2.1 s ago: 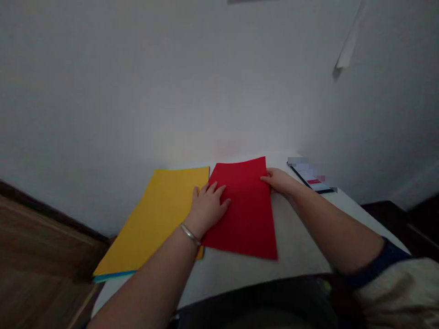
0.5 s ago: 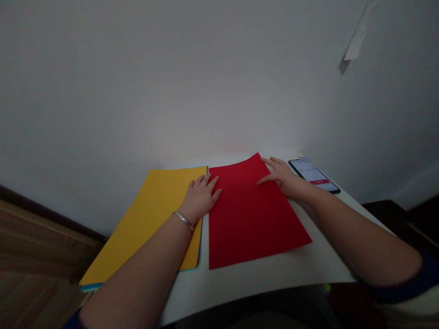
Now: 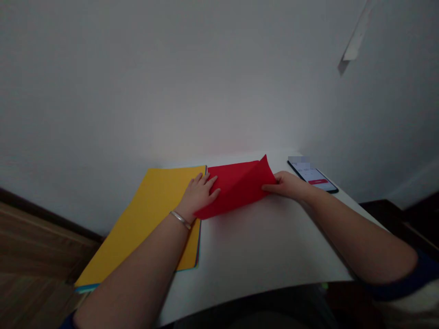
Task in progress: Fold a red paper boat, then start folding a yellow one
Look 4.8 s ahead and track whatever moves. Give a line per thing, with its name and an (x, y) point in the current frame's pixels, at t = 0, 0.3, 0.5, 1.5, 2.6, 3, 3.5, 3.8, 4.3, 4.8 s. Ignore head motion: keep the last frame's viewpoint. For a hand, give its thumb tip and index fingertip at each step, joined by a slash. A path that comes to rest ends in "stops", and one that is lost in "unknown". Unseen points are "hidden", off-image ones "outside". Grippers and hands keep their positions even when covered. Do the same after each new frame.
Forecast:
red paper sheet: (238, 186) (241, 181) (243, 182) (250, 195) (250, 201) (250, 202) (249, 200) (248, 198) (246, 197) (245, 195)
right hand: (262, 187)/(259, 190) (263, 179)/(262, 180) (264, 180)/(266, 181) (265, 183)/(267, 168) (259, 186)/(261, 179) (260, 183)/(261, 181) (261, 178)/(263, 182) (262, 176)/(263, 179) (262, 175)/(262, 171) (264, 174)/(262, 169)

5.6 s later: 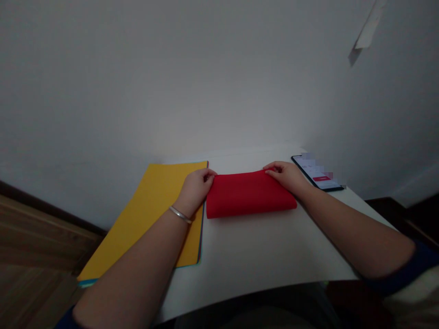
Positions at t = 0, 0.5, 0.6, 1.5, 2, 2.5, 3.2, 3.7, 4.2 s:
left hand: (212, 177)/(217, 177) (215, 179)/(222, 178) (216, 178)/(222, 179) (221, 181)/(226, 179) (231, 187)/(225, 180) (232, 186)/(237, 183) (244, 197)/(236, 181) (249, 205)/(236, 180) (250, 209)/(237, 179)
right hand: (266, 172)/(263, 171) (265, 173)/(262, 173) (265, 172)/(262, 173) (264, 174)/(261, 173) (259, 183)/(260, 174) (257, 184)/(250, 181) (247, 195)/(252, 181) (246, 204)/(250, 180) (250, 211)/(250, 181)

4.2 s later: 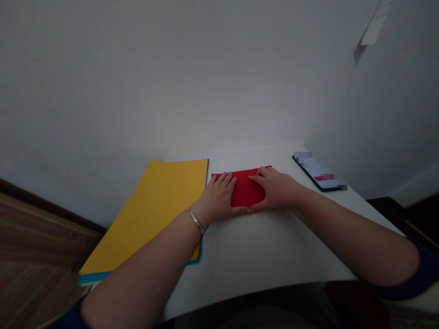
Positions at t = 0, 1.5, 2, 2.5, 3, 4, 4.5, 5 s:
red paper sheet: (246, 190) (244, 182) (244, 177) (245, 174) (243, 172) (241, 173) stops
left hand: (250, 210)/(237, 179) (226, 200)/(236, 189) (239, 198)/(245, 193) (242, 200)/(244, 192) (240, 191)/(236, 192) (234, 186)/(230, 188) stops
right hand: (249, 211)/(250, 181) (263, 198)/(257, 180) (254, 197)/(251, 191) (255, 193)/(253, 194) (249, 190)/(249, 190) (262, 183)/(260, 183) (271, 179)/(268, 178) (277, 176)/(275, 176)

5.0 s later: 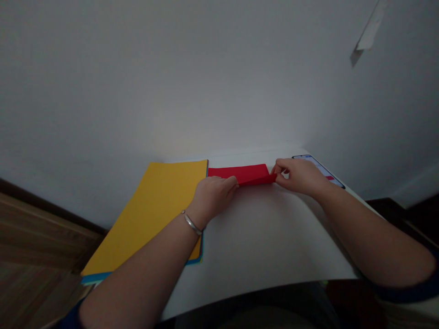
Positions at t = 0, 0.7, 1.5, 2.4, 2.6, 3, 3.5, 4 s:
left hand: (237, 186)/(229, 189) (235, 185)/(229, 187) (242, 190)/(241, 189) (227, 186)/(228, 186) (221, 185)/(223, 185) (217, 185)/(218, 186) (235, 189)/(238, 178) (228, 184)/(227, 187)
right hand: (279, 176)/(277, 176) (281, 171)/(278, 172) (252, 189)/(252, 192) (267, 187)/(265, 189) (269, 187)/(268, 189) (271, 187)/(270, 187) (260, 188)/(260, 189) (265, 195)/(254, 184)

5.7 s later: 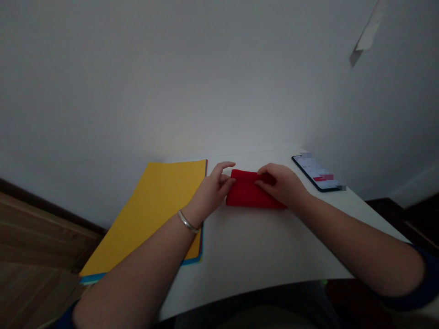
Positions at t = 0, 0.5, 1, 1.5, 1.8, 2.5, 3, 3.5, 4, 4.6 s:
left hand: (233, 180)/(235, 169) (232, 178)/(236, 169) (221, 169)/(227, 165) (222, 171)/(226, 169) (222, 176)/(225, 172) (226, 185)/(229, 185) (228, 187)/(230, 189) (233, 196)/(228, 192) (234, 202)/(228, 189) (232, 195)/(227, 183)
right hand: (257, 181)/(257, 178) (257, 183)/(248, 173) (260, 177)/(253, 168) (259, 174)/(256, 169) (259, 175)/(257, 171) (262, 180)/(257, 179) (262, 179)/(256, 180) (258, 194)/(257, 183) (248, 205)/(257, 186) (249, 203)/(258, 185)

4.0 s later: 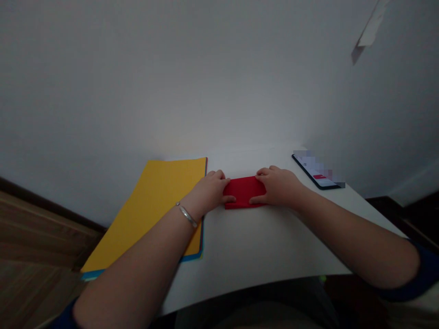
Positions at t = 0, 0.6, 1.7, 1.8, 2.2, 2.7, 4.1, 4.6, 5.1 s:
red paper sheet: (247, 191) (247, 191) (248, 186) (248, 186) (248, 186) (248, 187) (246, 187) (246, 181) (248, 176)
left hand: (234, 199)/(228, 187) (231, 192)/(226, 181) (231, 194)/(230, 182) (232, 192)/(230, 182) (237, 193)/(236, 177) (237, 198)/(232, 176) (234, 202)/(233, 178) (242, 198)/(242, 189) (245, 189)/(240, 190)
right hand: (248, 202)/(257, 184) (248, 200)/(257, 183) (249, 194)/(260, 179) (249, 194)/(260, 179) (249, 193)/(259, 178) (249, 194)/(257, 178) (263, 202)/(260, 205) (254, 190)/(252, 191) (253, 188)/(251, 189)

